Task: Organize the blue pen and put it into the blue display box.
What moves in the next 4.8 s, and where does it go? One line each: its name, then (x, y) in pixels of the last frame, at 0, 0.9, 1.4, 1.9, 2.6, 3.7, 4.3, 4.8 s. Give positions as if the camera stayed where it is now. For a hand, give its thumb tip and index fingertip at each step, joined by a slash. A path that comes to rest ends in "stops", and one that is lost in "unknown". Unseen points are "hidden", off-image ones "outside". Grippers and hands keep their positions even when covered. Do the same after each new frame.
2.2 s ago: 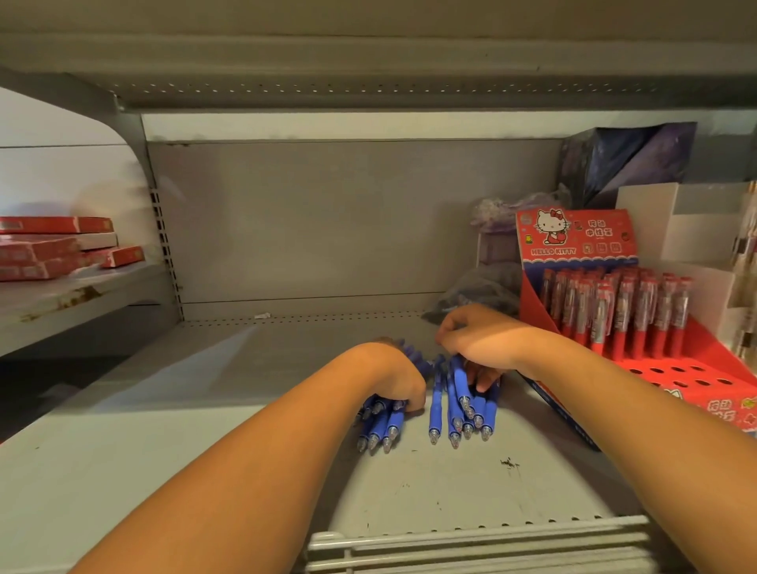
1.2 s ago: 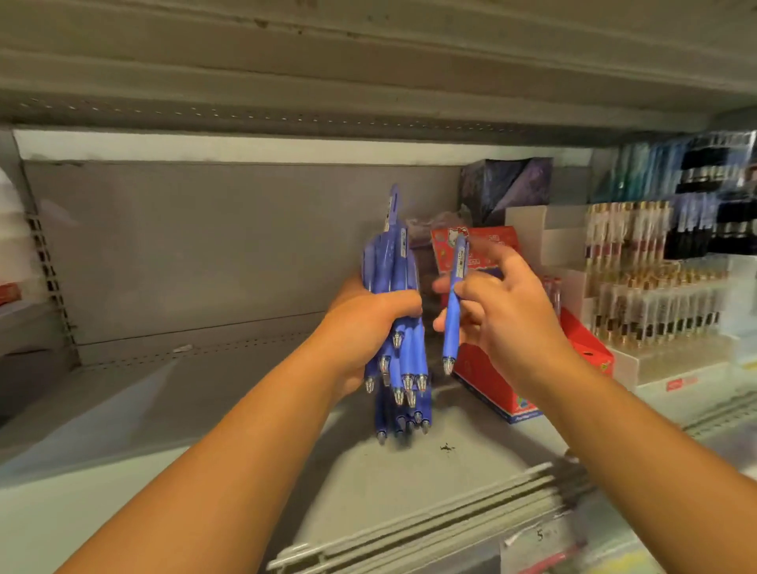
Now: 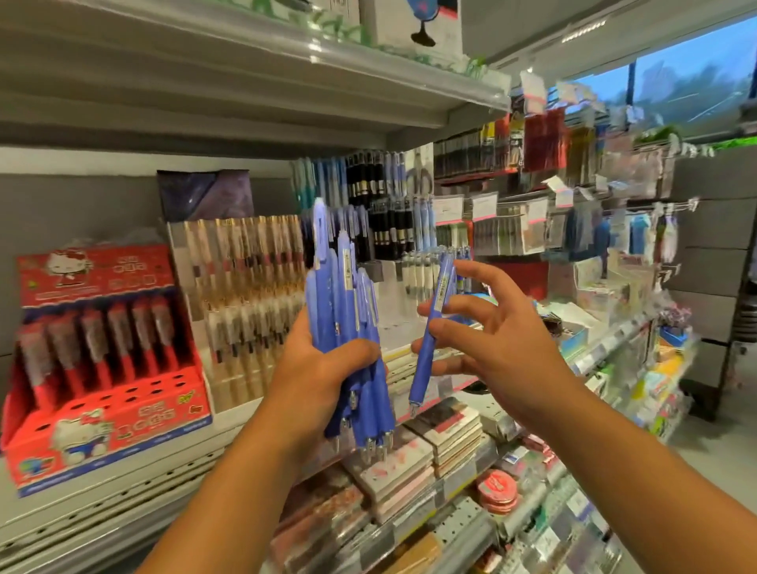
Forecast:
bunch of blue pens: (349, 337) (308, 305) (307, 312) (318, 309) (321, 310) (324, 310) (328, 310) (332, 310)
blue pen: (431, 331) (350, 270) (347, 292) stops
blue pen: hidden hidden hidden hidden (349, 314) (347, 301) (360, 295) (360, 295)
left hand: (380, 345)/(368, 310) (330, 304)/(289, 274) (328, 308)/(285, 276) (338, 310)/(302, 272) (341, 311)/(309, 275) (348, 312)/(319, 273) (345, 315)/(330, 276) (362, 305)/(327, 269)
right hand: (431, 320)/(445, 265) (335, 271)/(336, 233) (332, 297)/(336, 269) (338, 295)/(343, 273) (337, 281)/(329, 272) (338, 282)/(341, 271) (346, 262)/(345, 257) (340, 288)/(331, 273)

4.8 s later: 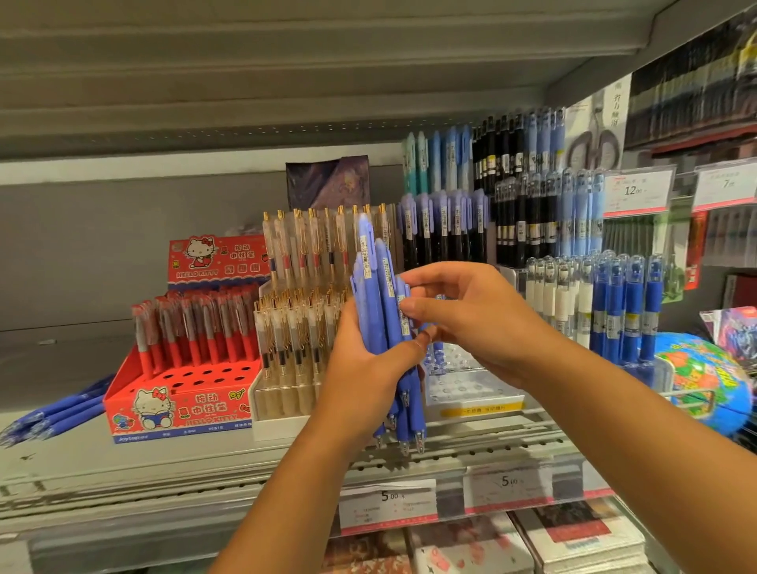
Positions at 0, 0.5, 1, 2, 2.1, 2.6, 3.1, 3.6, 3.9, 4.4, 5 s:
blue pen: (408, 343) (431, 322) (452, 287) (433, 326) stops
blue pen: hidden hidden hidden hidden hidden (411, 342) (448, 306) (460, 309) (457, 315) (453, 323) (445, 339)
blue pen: hidden hidden hidden hidden hidden hidden hidden hidden hidden (397, 350) (423, 338)
left hand: (428, 332)/(392, 276) (411, 334)/(390, 288) (413, 337)/(388, 286) (415, 336)/(396, 289) (415, 337)/(396, 288) (422, 337)/(390, 284) (413, 336)/(388, 286) (416, 339)/(395, 291) (416, 338)/(389, 286) (419, 339)/(398, 290) (423, 343)/(403, 289)
right hand: (401, 305)/(395, 282) (436, 274)/(428, 259) (456, 254)/(454, 237) (414, 285)/(414, 282) (401, 301)/(402, 293) (418, 311)/(419, 296) (464, 245)/(463, 237) (471, 264)/(467, 257) (471, 277)/(464, 264) (404, 301)/(407, 293) (445, 283)/(443, 279)

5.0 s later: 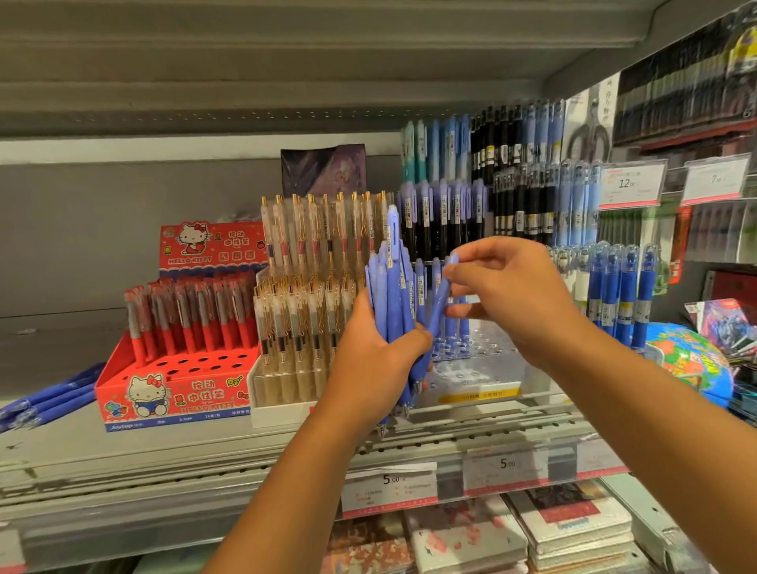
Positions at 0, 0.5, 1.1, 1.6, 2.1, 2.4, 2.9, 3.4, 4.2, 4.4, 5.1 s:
blue pen: (434, 320) (475, 270) (476, 301) (479, 321) (479, 321) (479, 321) (479, 321) (479, 321) (479, 321) (479, 321) hidden
blue pen: hidden hidden hidden hidden (426, 317) (454, 299) (490, 278) (490, 287) (491, 314) (488, 270) (488, 270)
left hand: (425, 329)/(405, 276) (421, 328)/(405, 274) (424, 327)/(408, 281) (430, 328)/(406, 274) (428, 327)/(404, 275) (425, 327)/(407, 283) (423, 328)/(406, 284) (422, 329)/(405, 295) (429, 327)/(405, 283) (435, 325)/(409, 280) (421, 304)/(409, 274)
right hand: (447, 270)/(446, 266) (473, 225)/(478, 211) (492, 275)/(485, 252) (422, 264)/(416, 254) (430, 280)/(426, 267) (470, 248)/(467, 231) (500, 225)/(489, 210) (493, 252)/(486, 227) (482, 253)/(480, 251) (422, 249)/(414, 255) (428, 267)/(431, 236)

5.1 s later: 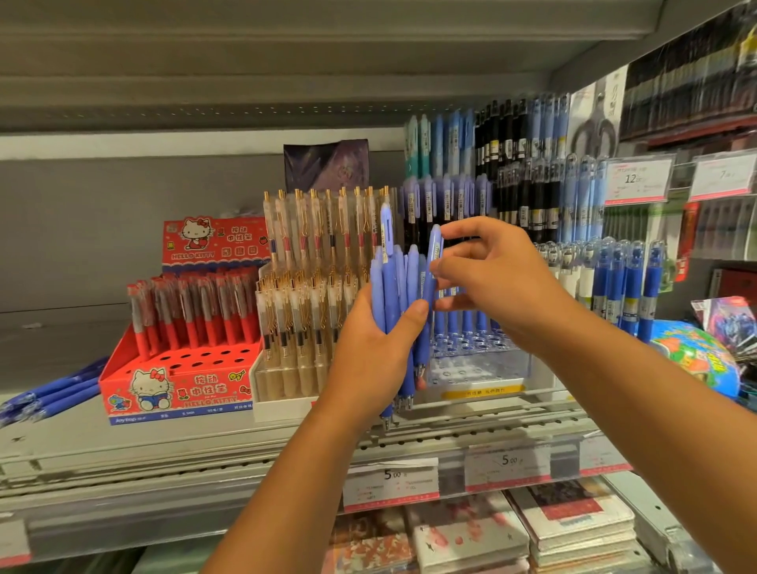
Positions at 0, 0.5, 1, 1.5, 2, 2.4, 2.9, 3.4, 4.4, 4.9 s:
blue pen: (428, 298) (438, 274) (426, 301) (429, 302) stops
blue pen: hidden hidden hidden hidden (425, 312) (447, 295) (478, 269) (451, 294) hidden hidden
blue pen: hidden hidden hidden hidden hidden hidden hidden hidden (422, 316) (451, 300)
left hand: (423, 299)/(412, 269) (414, 301)/(407, 283) (416, 302)/(406, 273) (420, 305)/(415, 287) (434, 309)/(431, 290) (421, 310)/(408, 282) (415, 307)/(413, 295) (420, 309)/(417, 288) (422, 315)/(411, 292) (423, 312)/(409, 276)
right hand: (431, 262)/(434, 231) (442, 244)/(450, 216) (424, 291)/(430, 263) (430, 287)/(439, 273) (426, 292)/(427, 279) (448, 265)/(458, 238) (472, 250)/(498, 214) (447, 271)/(457, 253) (439, 282)/(438, 264) (451, 268)/(465, 245)

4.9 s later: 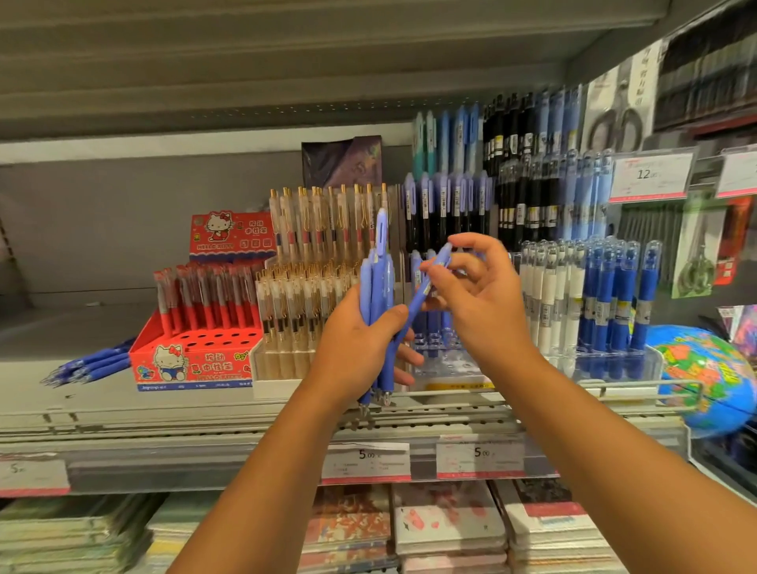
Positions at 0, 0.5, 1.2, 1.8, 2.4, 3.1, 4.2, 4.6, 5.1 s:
blue pen: (421, 296) (457, 264) (442, 292) (443, 298) stops
blue pen: hidden hidden hidden hidden hidden hidden (431, 296) (470, 256) (465, 288)
left hand: (405, 306)/(393, 272) (401, 306)/(396, 294) (406, 305)/(399, 290) (407, 305)/(393, 283) (405, 306)/(395, 284) (409, 304)/(402, 291) (404, 301)/(402, 308) (405, 303)/(403, 311) (404, 305)/(400, 316)
right hand: (431, 265)/(445, 244) (473, 226)/(478, 203) (445, 268)/(444, 248) (459, 276)/(449, 240) (502, 241)/(491, 249) (503, 243)/(485, 231) (442, 259)/(452, 231) (478, 233)/(474, 194) (486, 258)/(464, 230)

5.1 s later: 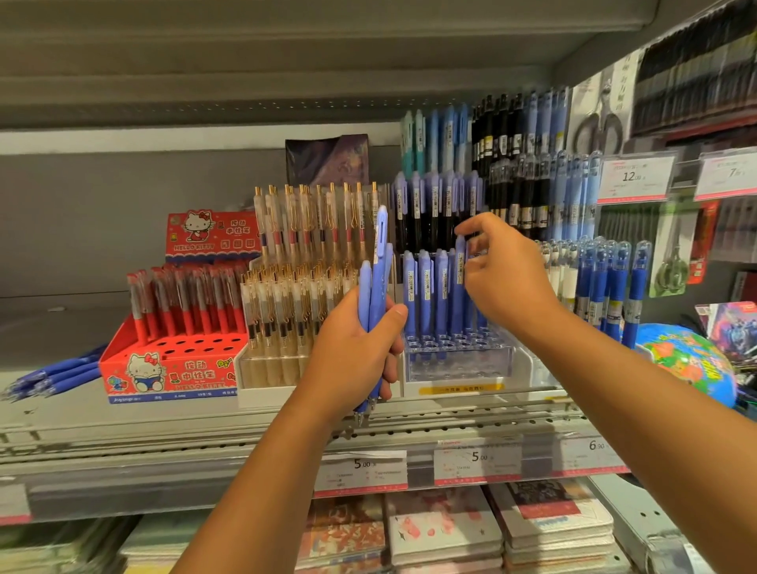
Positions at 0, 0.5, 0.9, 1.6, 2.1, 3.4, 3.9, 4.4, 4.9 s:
blue pen: hidden (390, 297) (395, 297) (422, 300) (475, 268) (473, 302) (474, 307) (477, 313) (477, 313)
blue pen: hidden hidden hidden hidden (386, 326) (385, 328) (388, 324) (414, 299) (480, 265)
left hand: (399, 307)/(395, 318) (397, 304)/(401, 315) (396, 305)/(400, 290) (403, 301)/(401, 288) (400, 300)/(398, 287) (397, 299)/(397, 288) (405, 303)/(417, 285) (392, 296)/(401, 301) (393, 297)/(403, 302)
right hand: (480, 258)/(457, 229) (472, 285)/(455, 244) (434, 261)/(429, 233) (434, 268)/(442, 246) (470, 219)/(479, 198) (491, 280)/(472, 253) (399, 271)/(393, 258) (434, 252)/(442, 228) (483, 217)/(489, 197)

